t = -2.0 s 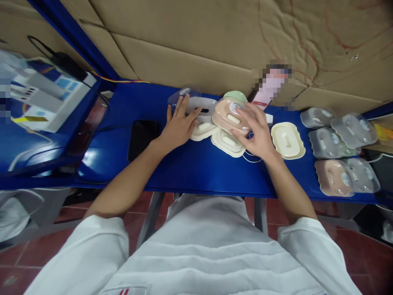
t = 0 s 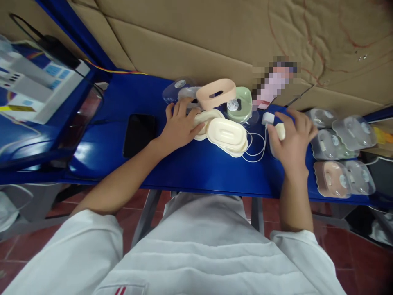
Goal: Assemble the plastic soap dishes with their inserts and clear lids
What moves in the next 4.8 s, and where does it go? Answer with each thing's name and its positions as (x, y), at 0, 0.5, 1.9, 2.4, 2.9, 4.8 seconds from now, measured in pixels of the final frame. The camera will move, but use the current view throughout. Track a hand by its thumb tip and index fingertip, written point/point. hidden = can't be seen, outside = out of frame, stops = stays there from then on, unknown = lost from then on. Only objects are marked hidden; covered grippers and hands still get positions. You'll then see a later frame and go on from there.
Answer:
gray soap dish body: (274, 139) (283, 145) (231, 83) (227, 86) (224, 89) (178, 118)
clear lid with sticker: hidden hidden (154, 75) (157, 92) (152, 95) (148, 95)
cream soap dish insert: (281, 131) (292, 142) (232, 84) (229, 87) (226, 91) (238, 100)
left hand: (207, 124)/(202, 112) (215, 141)/(217, 141) (138, 64)/(154, 65) (169, 97)/(153, 82) (164, 86)/(149, 82) (187, 134)/(184, 123)
right hand: (265, 129)/(272, 116) (275, 150)/(291, 138) (246, 63)/(226, 78) unknown

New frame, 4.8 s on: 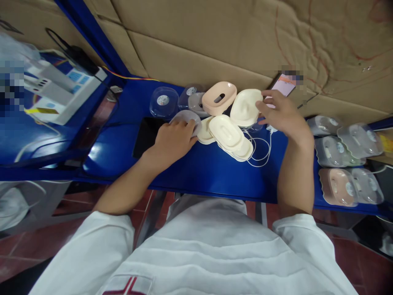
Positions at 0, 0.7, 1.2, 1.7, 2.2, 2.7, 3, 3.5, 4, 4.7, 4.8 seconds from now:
gray soap dish body: (186, 122) (200, 128) (199, 127) (194, 129) stops
pink soap dish body: (337, 186) (336, 185) (302, 164) (228, 119) (218, 107) (198, 98) (203, 101) (229, 92) (218, 103) (227, 103) (227, 103)
clear lid with sticker: (343, 186) (342, 185) (304, 161) (236, 116) (236, 72) (240, 99) (243, 100) (247, 102) (254, 104) stops
cream soap dish insert: hidden hidden hidden (230, 123) (217, 107) (203, 100) (192, 94) (179, 87) (169, 87) (186, 93) (186, 93)
left hand: (194, 137)/(191, 127) (188, 138)/(199, 135) (187, 135)/(206, 131) (220, 148)/(212, 92) (208, 121)/(200, 86) (186, 96)/(186, 87) (193, 102)/(188, 82) (174, 85)/(160, 67) (181, 90)/(157, 71) (183, 102)/(177, 91) (182, 100)/(176, 89)
right hand: (256, 103)/(258, 94) (329, 192)/(358, 185) unknown

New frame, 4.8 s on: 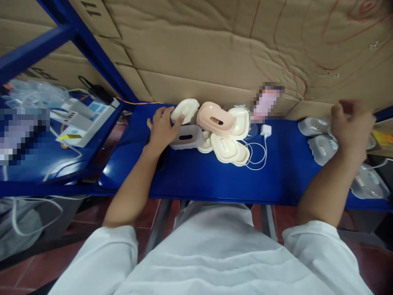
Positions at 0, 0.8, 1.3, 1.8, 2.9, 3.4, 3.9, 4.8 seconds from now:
pink soap dish body: (216, 118) (216, 118) (216, 118) (216, 118) (216, 118) (216, 118) (216, 118) (205, 123)
gray soap dish body: (322, 149) (235, 141) (203, 119) (205, 120) (197, 115) (213, 93) (227, 107) (227, 107)
clear lid with sticker: hidden (239, 136) (211, 102) (226, 93) (236, 118) stops
cream soap dish insert: hidden hidden (204, 120) (206, 121) (198, 117) (196, 116) (193, 112) (219, 99)
left hand: (182, 117)/(176, 109) (219, 164)/(212, 113) (206, 133)/(186, 101) (204, 134)/(192, 101) (196, 129)/(185, 101) (195, 123)/(180, 98) (186, 121)/(177, 110) (201, 127)/(195, 114)
right hand: (325, 105)/(335, 102) (239, 169)/(241, 141) (226, 96)/(219, 97) (242, 90)/(231, 85) (200, 126)/(194, 123) (221, 101)/(214, 101) (207, 119)/(204, 101) (249, 112)/(257, 85)

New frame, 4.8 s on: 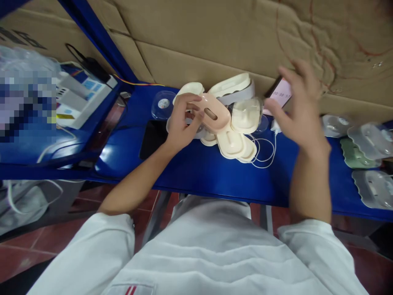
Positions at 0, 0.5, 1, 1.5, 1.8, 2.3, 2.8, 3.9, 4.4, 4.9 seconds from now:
gray soap dish body: (374, 189) (357, 187) (348, 185) (230, 149) (208, 115) (226, 139) (246, 141) (289, 140) stops
clear lid with sticker: (379, 188) (363, 186) (354, 185) (238, 147) (273, 147) hidden hidden (270, 150) stops
cream soap dish insert: hidden hidden hidden (235, 157) (213, 114) (231, 139) (235, 153) (242, 172) (242, 176) (242, 176)
gray soap dish body: (372, 140) (372, 140) (372, 140) (372, 140) (372, 140) (372, 140) (372, 140) (366, 139) (368, 129) (371, 115)
clear lid with sticker: (377, 138) (377, 138) (377, 138) (377, 138) (377, 138) (377, 138) (377, 138) (371, 137) (375, 127) (382, 112)
left hand: (205, 116)/(200, 100) (204, 118)/(204, 114) (228, 156)/(230, 156) (227, 180)/(225, 118) (213, 146)/(194, 91) (226, 168)/(220, 116) (230, 173)/(233, 120) (230, 184)/(227, 172) (229, 180)/(228, 173) (229, 167)/(241, 168)

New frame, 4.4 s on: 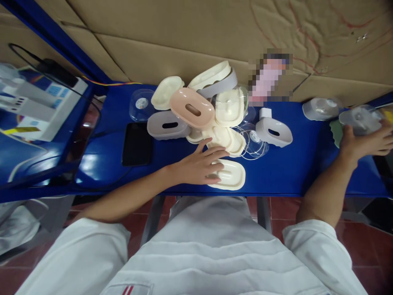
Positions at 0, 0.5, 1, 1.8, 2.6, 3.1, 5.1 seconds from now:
gray soap dish body: (358, 110) (359, 95) (225, 143) (220, 148) (250, 142) (252, 134) hidden
clear lid with sticker: (365, 107) (370, 91) (230, 134) (265, 114) stops
cream soap dish insert: hidden hidden (226, 145) (222, 149) (177, 99) (218, 138) (244, 137)
left hand: (220, 177)/(219, 170) (219, 164)/(231, 164) (225, 174)/(211, 120) (221, 174)/(221, 133) (176, 126)/(160, 92) (218, 167)/(212, 136) (219, 177)/(218, 131)

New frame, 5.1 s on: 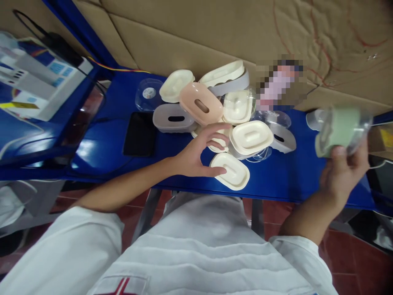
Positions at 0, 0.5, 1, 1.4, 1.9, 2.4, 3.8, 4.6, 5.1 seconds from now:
green soap dish body: hidden (232, 141) (234, 144) (236, 145) (242, 137) (289, 106) (292, 114) stops
clear lid with sticker: hidden (268, 133) (254, 128) stops
cream soap dish insert: hidden (230, 144) (233, 144) (235, 145) (223, 122) (216, 108) (190, 68) (263, 114) (268, 114)
gray soap dish with clear lid: (317, 120) (317, 120) (317, 120) (317, 120) (317, 120) (317, 120) (317, 120) (333, 129) (346, 134)
left hand: (224, 175)/(230, 129) (217, 173)/(221, 113) unknown

